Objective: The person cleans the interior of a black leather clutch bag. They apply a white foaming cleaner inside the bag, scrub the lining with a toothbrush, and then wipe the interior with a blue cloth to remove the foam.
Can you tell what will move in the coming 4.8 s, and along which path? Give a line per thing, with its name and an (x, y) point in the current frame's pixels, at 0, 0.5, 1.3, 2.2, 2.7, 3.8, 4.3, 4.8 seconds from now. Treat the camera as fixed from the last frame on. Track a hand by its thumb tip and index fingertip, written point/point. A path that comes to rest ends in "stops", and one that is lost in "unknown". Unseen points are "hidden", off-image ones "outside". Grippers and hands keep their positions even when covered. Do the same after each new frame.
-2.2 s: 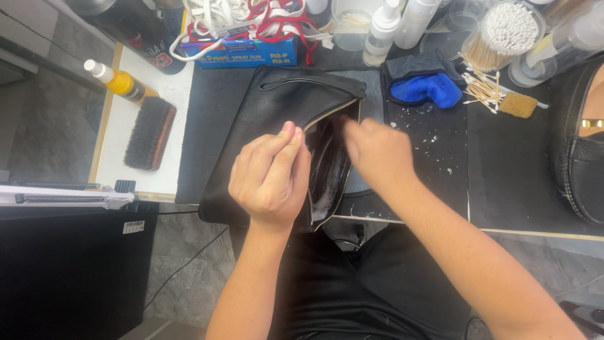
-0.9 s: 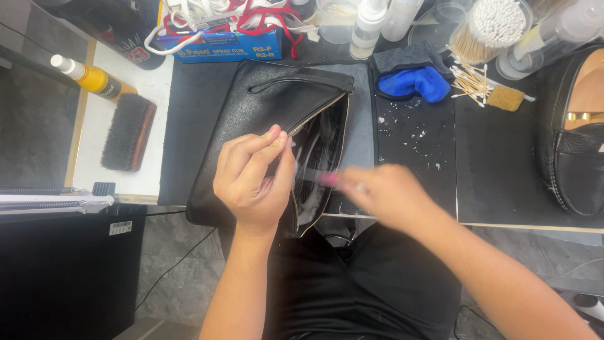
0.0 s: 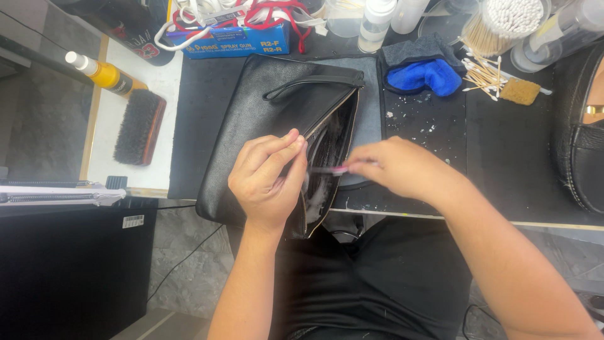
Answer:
black leather clutch bag: (277, 140) (275, 141) (274, 134) (260, 133) (261, 136) (264, 134) (268, 135) (272, 133)
pink and white toothbrush: (347, 169) (342, 213) hidden hidden hidden (309, 151) hidden hidden
left hand: (304, 142)/(299, 141) (302, 142)/(298, 140) (268, 125)/(265, 124) (258, 123)/(255, 125) (245, 125)/(240, 124) (240, 118)/(233, 117) (243, 117)/(237, 119) (244, 127)/(236, 129)
right hand: (348, 173)/(343, 170) (353, 209)/(341, 212) (313, 125)/(308, 111) (294, 123)/(296, 116) (302, 142)/(303, 131) (324, 164)/(309, 147) (291, 125)/(292, 123) (295, 153)/(288, 139)

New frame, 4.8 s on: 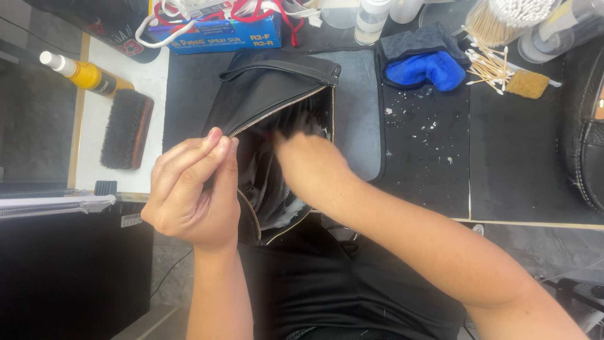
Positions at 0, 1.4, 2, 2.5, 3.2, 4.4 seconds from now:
black leather clutch bag: (262, 142) (251, 147) (254, 142) (247, 142) (247, 148) (244, 152)
pink and white toothbrush: hidden hidden hidden hidden (245, 214) (290, 248)
left hand: (233, 136)/(223, 140) (230, 159)/(216, 155) (209, 144)/(194, 147) (196, 143)/(180, 149) (211, 154)/(196, 156) (216, 158)/(200, 162)
right hand: (290, 158)/(283, 142) (282, 172)/(268, 170) (275, 149)/(276, 145) (249, 194)/(251, 196) (258, 215)/(244, 215) (309, 258)/(287, 237)

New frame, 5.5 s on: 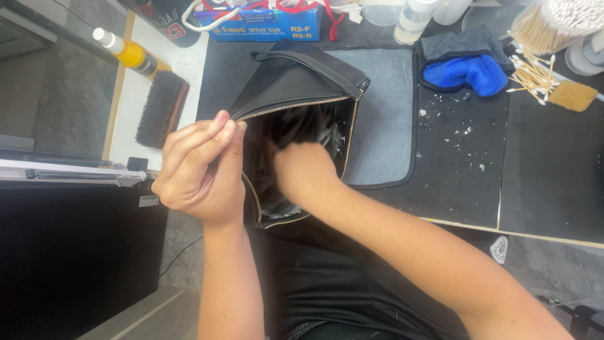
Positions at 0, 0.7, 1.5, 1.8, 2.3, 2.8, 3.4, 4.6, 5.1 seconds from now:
black leather clutch bag: (285, 127) (287, 131) (293, 133) (295, 134) (300, 138) (288, 142) (283, 144) (280, 131) (289, 132)
pink and white toothbrush: hidden (290, 190) (315, 227) (377, 159) (373, 197) (357, 228) (371, 165) hidden hidden
left hand: (245, 121)/(231, 121) (257, 130)/(243, 125) (282, 147)/(273, 141) (284, 139)/(272, 134) (292, 136)/(282, 133) (291, 135)/(285, 132) (290, 139)/(281, 139) (278, 137)/(266, 140) (269, 126)/(259, 130)
right hand: (284, 158)/(276, 143) (293, 189)/(290, 188) (326, 234)/(315, 227) (381, 174)/(378, 154) (383, 212)/(377, 196) (366, 247)/(359, 227) (375, 186)/(375, 163) (310, 110)/(312, 104) (347, 142)/(348, 134)

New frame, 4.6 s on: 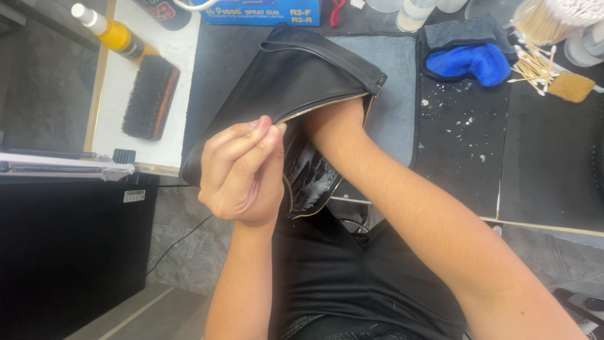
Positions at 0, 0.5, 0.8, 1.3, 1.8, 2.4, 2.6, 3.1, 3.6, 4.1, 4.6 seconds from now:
black leather clutch bag: (285, 118) (294, 118) (292, 121) (294, 125) (296, 129) (304, 124) (311, 119) (314, 131) (313, 131) (313, 133) (316, 130)
pink and white toothbrush: hidden hidden hidden (379, 114) (406, 143) (386, 172) (391, 175) (376, 224) (369, 245) (420, 110) hidden
left hand: (282, 125)/(271, 128) (273, 113)/(264, 116) (275, 119)/(267, 120) (295, 125)/(287, 127) (322, 161)/(316, 154) (304, 130)/(293, 136) (302, 125)/(292, 135) (351, 158)/(344, 155) (352, 159)/(346, 156) (350, 152)/(343, 149) (349, 149)/(343, 152)
right hand: (309, 97)/(311, 90) (348, 129)/(349, 122) (322, 109)/(329, 115) (378, 133)/(379, 113) (407, 163)/(407, 151) (396, 189)/(392, 177) (400, 186)/(394, 172) (381, 228)/(373, 220) (373, 251)/(362, 249) (422, 133)/(415, 115) (335, 117)/(333, 117)

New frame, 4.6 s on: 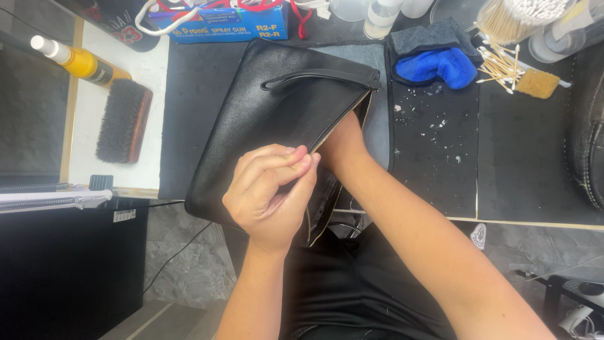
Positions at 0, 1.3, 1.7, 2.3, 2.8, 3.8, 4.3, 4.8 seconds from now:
pink and white toothbrush: hidden (395, 191) (465, 160) stops
blue and gray cloth: (434, 59) (434, 59) (434, 59) (439, 69) (354, 148) (325, 197) (314, 217) hidden
left hand: (315, 155)/(307, 160) (300, 147)/(289, 147) (282, 141)/(271, 146) (284, 138)/(274, 144) (302, 163)/(289, 134) (286, 145)/(289, 131) (285, 145)/(285, 130) (295, 151)/(293, 135)
right hand: (309, 119)/(308, 119) (403, 206)/(393, 186) (477, 155)/(490, 141) (443, 75)/(445, 59) (339, 155)/(347, 144) (319, 149)/(310, 126) (327, 215)/(302, 203) (330, 154)/(324, 125)

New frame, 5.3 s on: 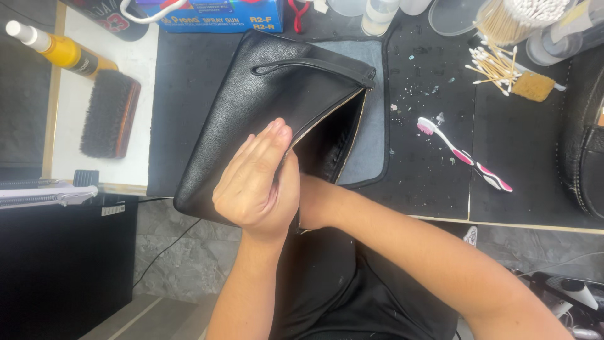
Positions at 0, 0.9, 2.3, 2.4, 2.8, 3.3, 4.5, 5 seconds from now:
black leather clutch bag: (274, 130) (283, 128) (280, 161) (285, 146) (284, 138) (279, 134) (295, 134) (299, 133)
blue and gray cloth: hidden (342, 224) (287, 186) (287, 186) (333, 154) hidden hidden (338, 164)
left hand: (284, 139)/(285, 125) (293, 147)/(292, 132) (275, 99)/(283, 94) (286, 93)/(287, 76) (314, 161)/(303, 121) (296, 88)/(290, 88) (397, 114)/(399, 103) (325, 158)/(343, 159)
right hand: (291, 207)/(285, 204) (337, 210)/(323, 223) (314, 180)/(319, 107) (331, 137)/(329, 98) (345, 101)/(340, 84) (336, 108)/(329, 91) (347, 99)/(338, 79) (354, 95)/(347, 77)

